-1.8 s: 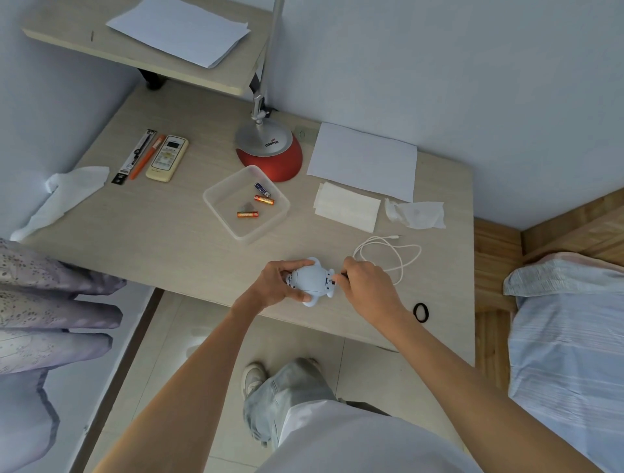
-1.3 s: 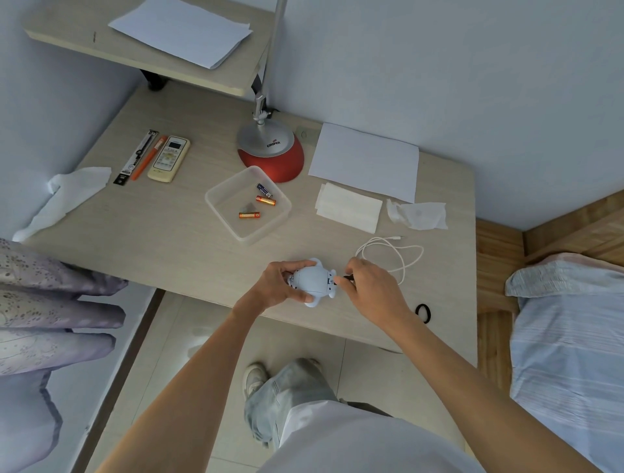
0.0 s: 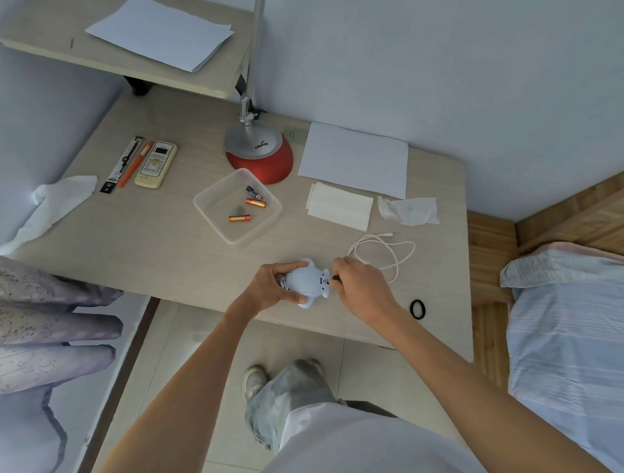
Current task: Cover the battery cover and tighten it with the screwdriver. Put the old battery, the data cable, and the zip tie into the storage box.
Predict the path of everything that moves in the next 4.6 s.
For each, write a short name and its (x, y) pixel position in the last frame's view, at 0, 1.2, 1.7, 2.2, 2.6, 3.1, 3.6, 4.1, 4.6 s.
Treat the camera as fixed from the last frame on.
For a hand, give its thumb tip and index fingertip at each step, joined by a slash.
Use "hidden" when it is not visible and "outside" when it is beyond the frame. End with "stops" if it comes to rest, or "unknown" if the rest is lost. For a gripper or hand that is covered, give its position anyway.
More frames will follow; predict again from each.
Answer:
small black screwdriver: (335, 279) (431, 274) (430, 268) stops
coiled white data cable: (381, 256) (381, 256) (381, 256) (381, 256) (381, 256) (381, 256) (374, 260) (370, 266) (330, 224)
black ring tie: (417, 309) (417, 309) (417, 309) (417, 309) (417, 309) (417, 309) (409, 312) (421, 315) (393, 270)
left hand: (305, 302)/(306, 267) (302, 301)/(304, 267) (304, 301)/(304, 267) (305, 305)/(305, 266) (325, 254)/(324, 215) (361, 256)/(373, 236) (346, 252)/(359, 242) (340, 242)/(344, 241) (295, 191)/(306, 193)
right hand: (336, 277)/(342, 275) (430, 267)/(431, 270) (459, 236)/(467, 238) (454, 240)/(461, 236) (470, 267)/(480, 260) (428, 307)/(434, 294) (414, 330)/(416, 315) (429, 326)/(431, 317) (408, 274)/(405, 269)

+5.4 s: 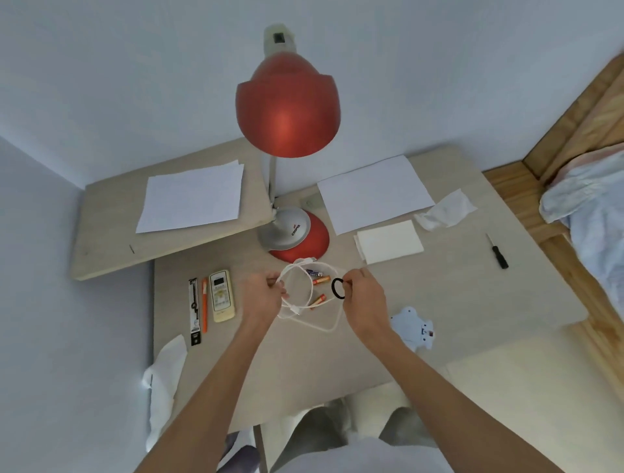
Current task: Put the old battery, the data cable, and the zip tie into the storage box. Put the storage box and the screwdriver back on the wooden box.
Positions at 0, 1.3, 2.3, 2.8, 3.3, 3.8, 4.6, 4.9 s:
small black screwdriver: (497, 253) (497, 253) (497, 253) (487, 248) (473, 280) (451, 295) outside hidden
coiled white data cable: (300, 286) (313, 296) (326, 298) (326, 298) (326, 298) (323, 285) outside outside
black ring tie: (339, 288) (330, 305) (349, 298) (349, 298) (349, 298) (340, 273) outside outside
clear plastic storage box: (312, 296) (312, 296) (312, 296) (312, 296) (323, 300) (327, 285) outside outside
left hand: (275, 286)/(285, 281) (302, 302)/(291, 282) (307, 321)/(284, 294) (319, 327)/(291, 303) (302, 326)/(293, 311) (318, 321)/(319, 314) outside outside
right hand: (354, 290)/(346, 286) (337, 296)/(336, 290) (502, 271)/(499, 250) (499, 269)/(491, 251) (469, 286)/(469, 280) (445, 295)/(439, 299) outside unknown

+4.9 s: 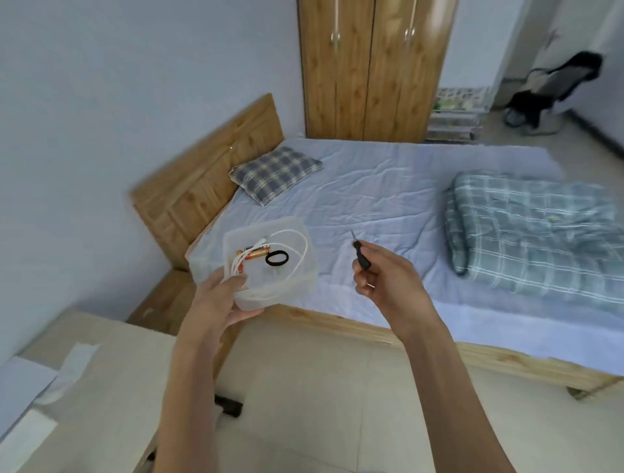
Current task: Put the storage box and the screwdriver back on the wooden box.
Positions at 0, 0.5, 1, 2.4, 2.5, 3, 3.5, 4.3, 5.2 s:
small black screwdriver: (360, 254) outside outside outside outside outside outside outside outside
coiled white data cable: (270, 259) (587, 258) outside outside outside outside outside outside outside
black ring tie: (277, 258) (592, 263) outside outside outside outside outside outside outside
clear plastic storage box: (270, 263) (584, 262) outside outside outside outside outside outside outside
left hand: (247, 277)/(249, 267) (552, 252)/(555, 250) outside outside outside outside outside outside outside
right hand: (360, 250)/(351, 251) outside outside outside outside outside outside outside outside

